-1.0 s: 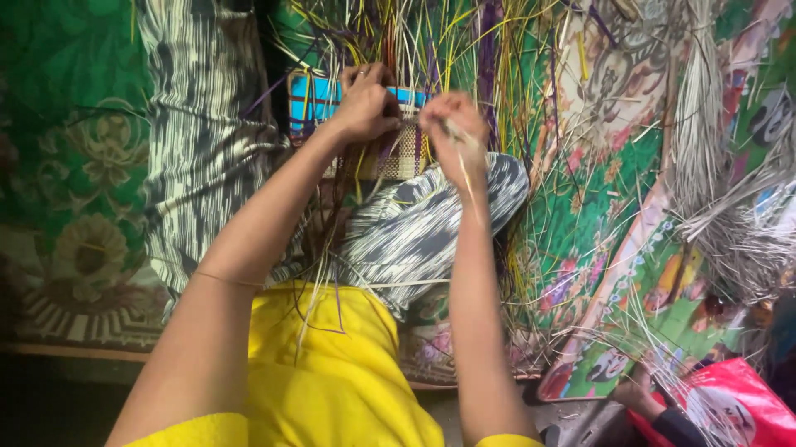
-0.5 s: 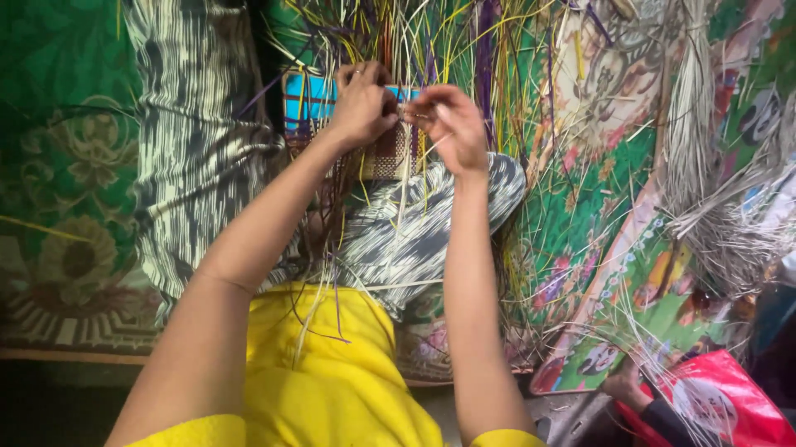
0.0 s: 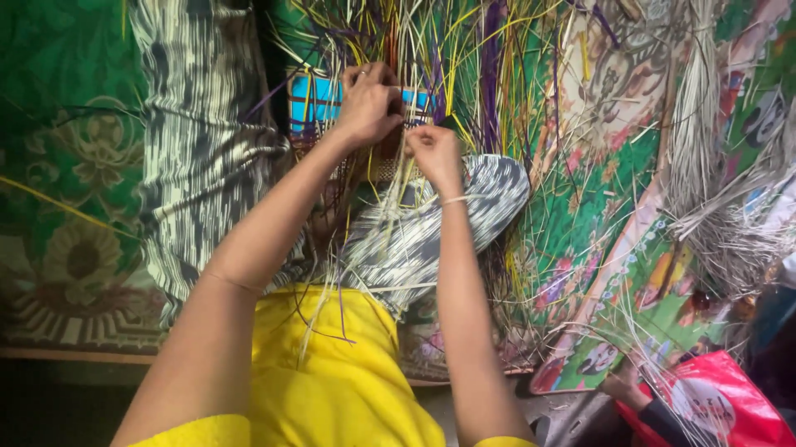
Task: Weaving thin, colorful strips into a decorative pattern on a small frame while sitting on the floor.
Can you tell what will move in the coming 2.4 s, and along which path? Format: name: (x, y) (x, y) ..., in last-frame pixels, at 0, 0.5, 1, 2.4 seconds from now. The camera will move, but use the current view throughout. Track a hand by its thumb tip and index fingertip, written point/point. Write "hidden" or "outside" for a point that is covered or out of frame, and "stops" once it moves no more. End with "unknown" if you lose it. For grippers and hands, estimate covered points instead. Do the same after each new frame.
right hand: (411, 142)/(406, 138) (458, 80)/(446, 73) (408, 136)/(408, 131) (424, 100)/(419, 96)

